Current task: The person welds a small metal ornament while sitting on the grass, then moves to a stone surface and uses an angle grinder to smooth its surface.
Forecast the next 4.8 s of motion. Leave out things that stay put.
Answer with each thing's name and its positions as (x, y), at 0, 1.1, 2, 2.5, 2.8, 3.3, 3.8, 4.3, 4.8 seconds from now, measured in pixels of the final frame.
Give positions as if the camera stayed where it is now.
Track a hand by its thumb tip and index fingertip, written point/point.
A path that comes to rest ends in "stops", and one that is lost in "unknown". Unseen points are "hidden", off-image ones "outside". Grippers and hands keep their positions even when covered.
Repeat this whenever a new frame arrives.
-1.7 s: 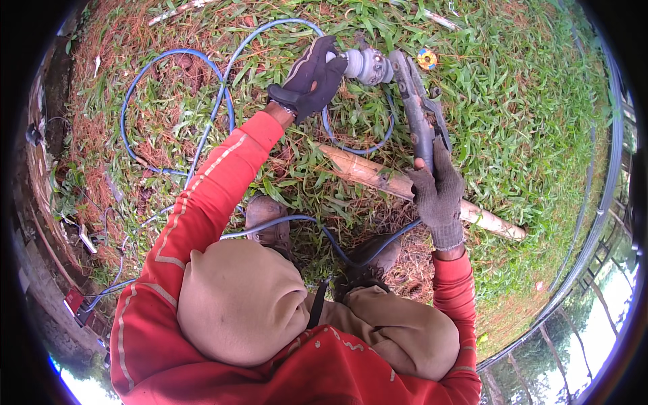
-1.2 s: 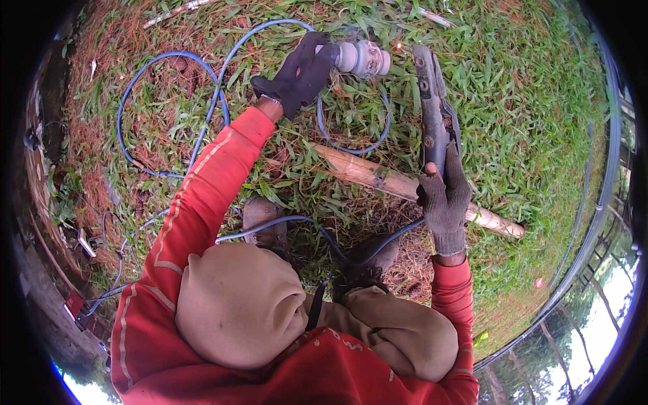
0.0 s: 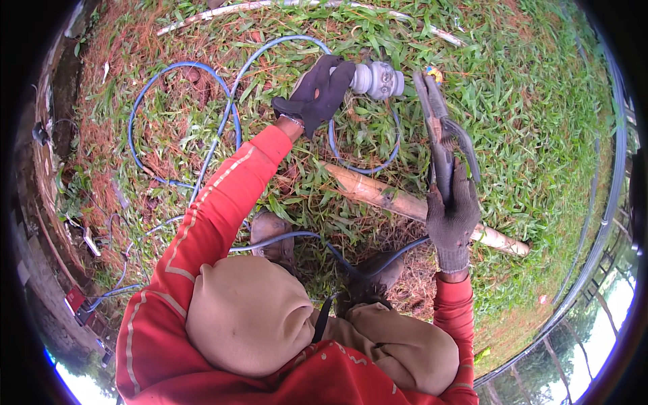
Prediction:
gray metal ornament: (373, 79) (372, 79) (374, 80) (362, 81) (359, 82) (369, 82) stops
welding electrode holder: (441, 137) (450, 133) (478, 168) (475, 167) (469, 167) (434, 145) (421, 136) (420, 134) (427, 128)
left hand: (346, 79)/(351, 66) (351, 77)/(345, 65) (329, 63)/(339, 72) (323, 65)/(329, 94) (321, 65)/(326, 94) (340, 71)/(351, 96) (341, 73)/(344, 95) stops
right hand: (436, 194)/(457, 163) (441, 188)/(466, 156) (460, 216)/(474, 191) (457, 216)/(468, 191) (450, 214)/(465, 191) (430, 209)/(449, 179) (421, 195)/(442, 163) (419, 193)/(440, 160) (423, 192)/(446, 157)

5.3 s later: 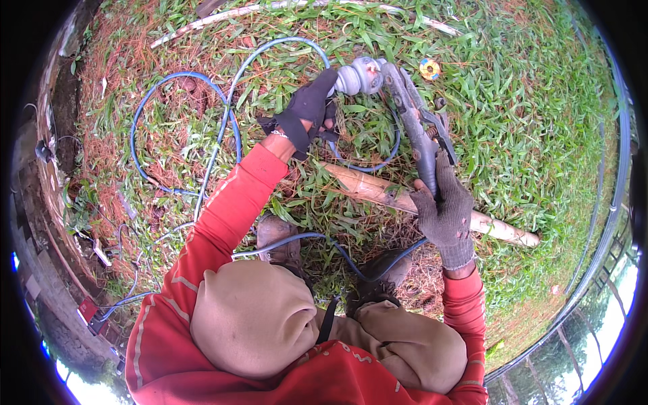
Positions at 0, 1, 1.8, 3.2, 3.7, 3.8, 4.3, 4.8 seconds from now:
gray metal ornament: (357, 78) (363, 85) (358, 78) (358, 78) (357, 81) (358, 81) (361, 91) (355, 86)
welding electrode holder: (416, 125) (463, 137) (440, 139) (453, 125) (453, 134) (459, 137) (472, 149) (477, 155)
right hand: (422, 185)/(440, 150) (445, 194)/(468, 168) (431, 197)/(453, 168) (440, 188)/(461, 159) (442, 196)/(462, 168) (445, 197)/(467, 170) (452, 201)/(469, 177) (450, 205)/(464, 184)

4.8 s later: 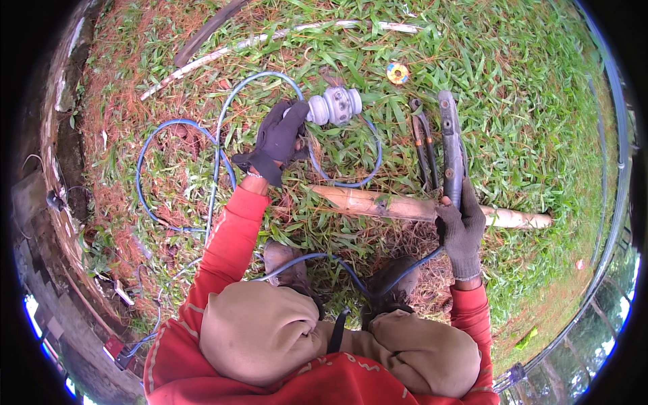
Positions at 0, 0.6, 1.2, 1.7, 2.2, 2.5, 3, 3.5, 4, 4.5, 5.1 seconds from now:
gray metal ornament: (328, 107) (313, 98) (290, 97) (313, 111) (322, 115) (351, 122) (391, 132) stops
welding electrode holder: (453, 150) (455, 150) (461, 156) (460, 164) stops
orange-handled pliers: (423, 143) (423, 143) (423, 143) (423, 143) (424, 140) (459, 145) (428, 162) (430, 160) (430, 159) (436, 160) (431, 163)
left hand: (304, 104)/(305, 112) (298, 115)/(312, 119) (287, 119)/(305, 131) (306, 130)/(309, 151) (319, 135)/(308, 134) (330, 135)/(335, 147) (386, 150)/(384, 158) stops
right hand: (443, 205)/(456, 181) (449, 202)/(458, 178) (454, 199)/(458, 178) (455, 192)/(475, 167) (421, 177)/(438, 147) (448, 178)/(448, 161) (434, 195)/(443, 167) (438, 189)/(449, 161) (441, 183)/(446, 157) (439, 189)/(445, 164) (438, 194)/(442, 170)

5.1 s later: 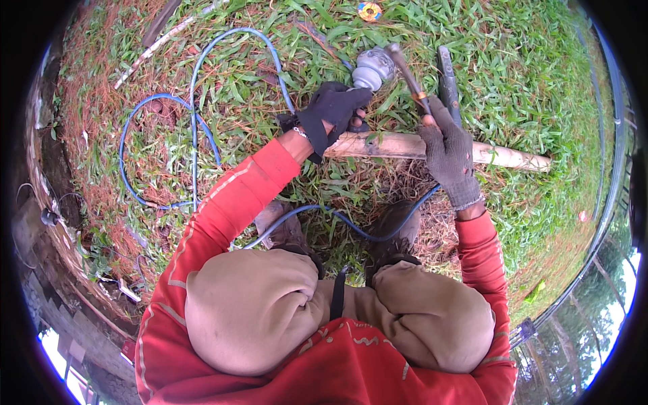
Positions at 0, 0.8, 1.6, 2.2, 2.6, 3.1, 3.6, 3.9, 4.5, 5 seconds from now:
gray metal ornament: (371, 73) (338, 53) (289, 35) (295, 35) (362, 63) stops
orange-handled pliers: (416, 91) (424, 107) (415, 114) (417, 115) (421, 101) (403, 87) (427, 86) (417, 87) (405, 88) (406, 85)
left hand: (369, 91)/(365, 98) (321, 112)/(296, 69) (258, 120)/(243, 92) (267, 101)/(259, 84) (357, 85)/(351, 88) (357, 82)/(343, 81) (356, 84)/(344, 78) (357, 82)/(347, 81) (359, 87)/(353, 85) (358, 94)/(344, 83)
right hand: (429, 124)/(430, 100) (433, 127)/(425, 121) (423, 136)/(420, 117) (416, 137)/(417, 118) (422, 141)/(442, 103) (414, 131)/(419, 88) (425, 125)/(433, 86) (423, 130)/(425, 91) (428, 127)/(424, 87) (433, 124)/(425, 84)

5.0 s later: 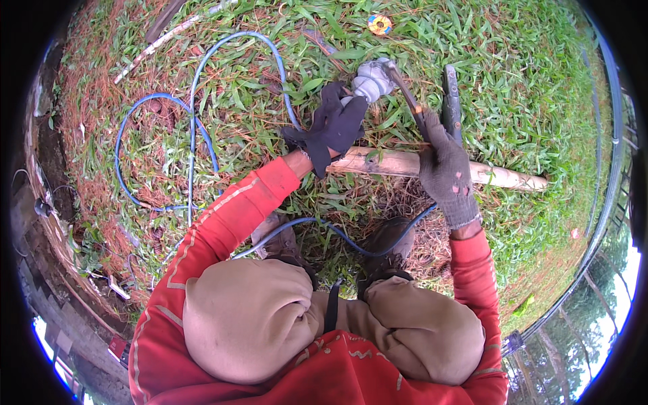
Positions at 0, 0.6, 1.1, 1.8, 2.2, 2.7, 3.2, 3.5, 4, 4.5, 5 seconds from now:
gray metal ornament: (371, 83) (372, 86) (373, 86) (374, 87) (370, 83) (252, 53) (110, 360) hidden hidden hidden hidden
orange-handled pliers: (414, 107) (413, 106) (418, 107) (417, 107) (431, 99) (409, 117) (422, 128) (422, 128) (422, 128) hidden hidden
left hand: (363, 109)/(349, 97) (365, 104)/(349, 96) (367, 107)/(351, 99) (364, 105)/(349, 96) (358, 95)/(347, 93) (227, 99)/(206, 80) (120, 385)/(116, 371) unknown
right hand: (436, 146)/(433, 106) (438, 144)/(434, 107) (438, 145)/(437, 107) (432, 148)/(428, 111) (438, 139)/(439, 102) (426, 151)/(427, 125) (530, 276)/(530, 266) (592, 269)/(593, 251) (561, 272)/(566, 258) unknown

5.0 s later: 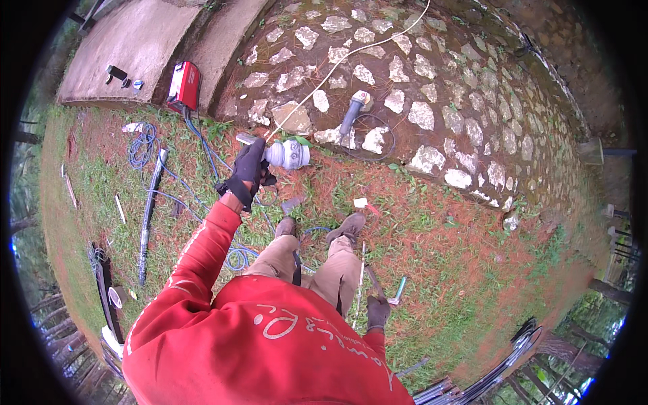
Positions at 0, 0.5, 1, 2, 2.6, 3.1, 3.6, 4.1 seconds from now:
gray metal ornament: (283, 154) (326, 128) (323, 115) (342, 120) (342, 120) (342, 120) (342, 120) (336, 115)
angle grinder: (352, 113) (352, 113) (352, 113) (395, 163) (408, 183) (387, 169) (391, 169) (396, 174)
left hand: (261, 139)/(265, 150) (314, 135)/(319, 138) (321, 124)/(319, 126) (373, 155)/(374, 140) (374, 184)/(373, 180) (378, 199)/(378, 184) (378, 189)/(383, 171) (336, 125)/(324, 119)
right hand: (370, 298)/(371, 300) (418, 208)/(422, 214) (361, 133)/(375, 127) (400, 163)/(399, 156) (416, 183)/(413, 177) (390, 169)/(388, 167) (390, 169)/(390, 167) (395, 170)/(402, 166)

